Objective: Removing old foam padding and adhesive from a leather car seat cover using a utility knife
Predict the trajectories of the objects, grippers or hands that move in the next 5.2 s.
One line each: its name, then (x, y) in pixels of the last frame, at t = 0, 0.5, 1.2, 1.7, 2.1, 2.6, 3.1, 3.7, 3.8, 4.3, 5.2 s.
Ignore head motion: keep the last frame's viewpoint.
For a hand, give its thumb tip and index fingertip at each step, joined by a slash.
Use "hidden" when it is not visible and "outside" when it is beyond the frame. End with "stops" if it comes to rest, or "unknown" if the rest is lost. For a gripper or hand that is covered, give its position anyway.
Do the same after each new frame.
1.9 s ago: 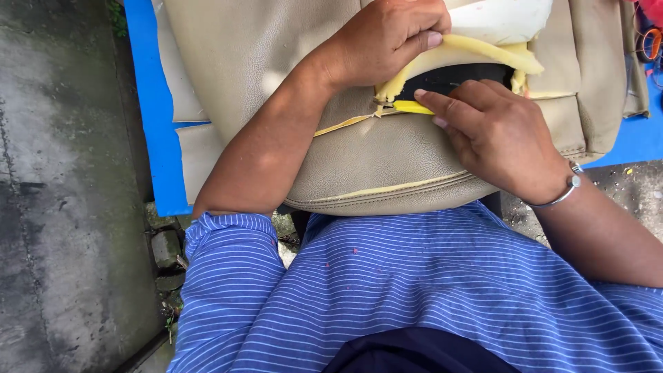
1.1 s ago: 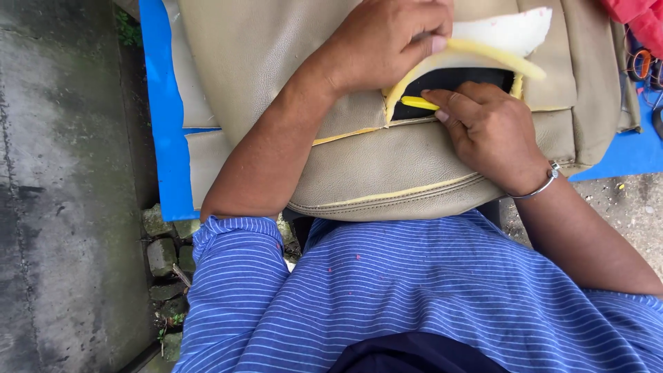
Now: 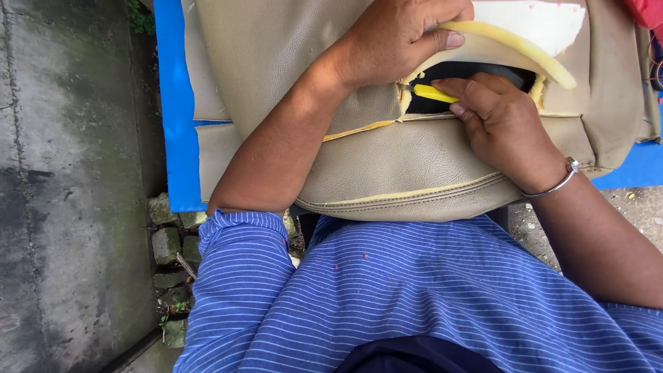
yellow utility knife: (437, 94) (441, 86) (440, 80) (441, 72) (508, 146) (419, 87) (411, 121) (378, 118) (393, 119) (399, 111) (399, 95)
beige leather seat cover with foam backing: (409, 98) (415, 95) (413, 95) (414, 96) (412, 102) (409, 106) (398, 107) (395, 104) (397, 105) (396, 104) (394, 98)
left hand: (459, 42)/(450, 40) (468, 17)/(469, 23) (459, 16)/(474, 5) (464, 26)/(470, 21) (401, 155)/(405, 64) (355, 102)/(370, 100) (366, 122)/(360, 117) (359, 104)/(352, 104) (357, 102)/(350, 102) (356, 97)/(349, 97) (365, 108)/(357, 103)
right hand: (453, 103)/(436, 82) (454, 96)/(439, 73) (453, 92)/(436, 71) (454, 88)/(441, 59) (533, 145)/(501, 118) (437, 91)/(409, 80) (440, 117)/(409, 105) (403, 121)/(395, 110) (417, 122)/(409, 111) (436, 113)/(412, 94) (418, 85)/(391, 85)

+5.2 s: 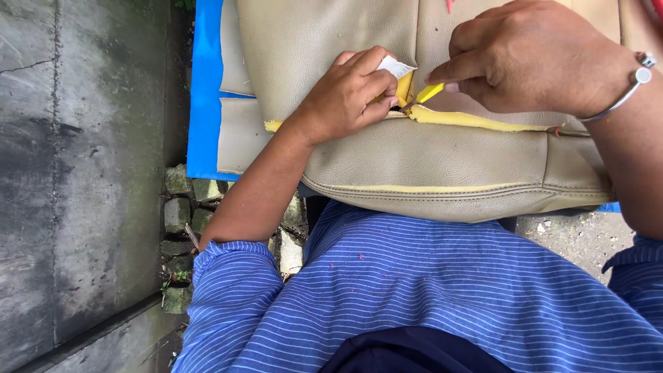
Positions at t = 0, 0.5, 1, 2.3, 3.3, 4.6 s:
yellow utility knife: (432, 91) (418, 90) (417, 88) (440, 75) (456, 49) (340, 114)
left hand: (396, 100)/(389, 94) (397, 93)/(392, 87) (390, 84)/(387, 80) (393, 90)/(395, 78) (384, 81)/(384, 72) (324, 82)/(324, 80)
right hand: (453, 83)/(426, 80) (448, 85)/(422, 75) (438, 81)/(418, 78) (421, 92)/(422, 72) (453, 44)/(430, 47) (362, 115)/(361, 111)

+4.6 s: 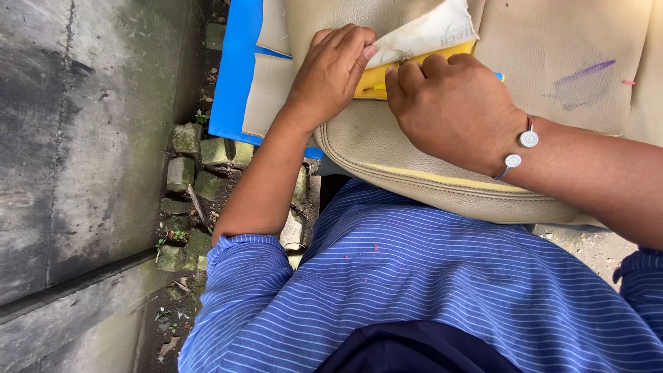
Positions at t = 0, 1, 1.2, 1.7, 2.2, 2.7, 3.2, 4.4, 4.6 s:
yellow utility knife: (383, 87) (491, 84) (487, 93) (435, 81) (396, 84) (476, 84) (439, 98) (339, 77) (352, 84)
left hand: (372, 50)/(370, 48) (402, 85)/(409, 75) (414, 100)/(412, 81) (420, 50)/(412, 51) (420, 50)/(410, 51) (417, 38)/(408, 43) (373, 69)/(369, 69) (379, 45)/(375, 43) (377, 46)/(371, 45)
right hand: (406, 91)/(406, 88) (545, 105)/(505, 64) (544, 105)/(503, 72) (474, 91)/(446, 61) (424, 91)/(414, 72) (525, 97)/(507, 81) (488, 99)/(453, 80) (362, 83)/(346, 62) (365, 89)/(371, 83)

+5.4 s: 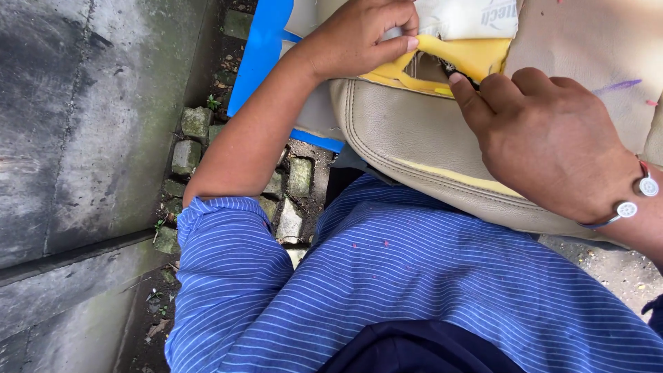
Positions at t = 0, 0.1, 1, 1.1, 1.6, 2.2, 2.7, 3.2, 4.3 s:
yellow utility knife: (445, 91) (433, 85) (456, 80) (477, 88) (466, 103) (370, 61) (409, 70) (438, 66) hidden
left hand: (411, 41)/(404, 38) (413, 39)/(406, 37) (408, 31)/(403, 33) (405, 23)/(399, 30) (396, 92)/(400, 66) (403, 32)/(394, 35) (401, 35)/(391, 36) (373, 54)/(357, 47) (420, 161)/(410, 131)
right hand: (490, 108)/(457, 76) (475, 103)/(444, 70) (497, 101)/(481, 80) (516, 108)/(499, 79) (525, 124)/(482, 85) (402, 74)/(382, 45) (440, 83)/(436, 75) (460, 93)/(451, 36) (369, 24)/(374, 6)

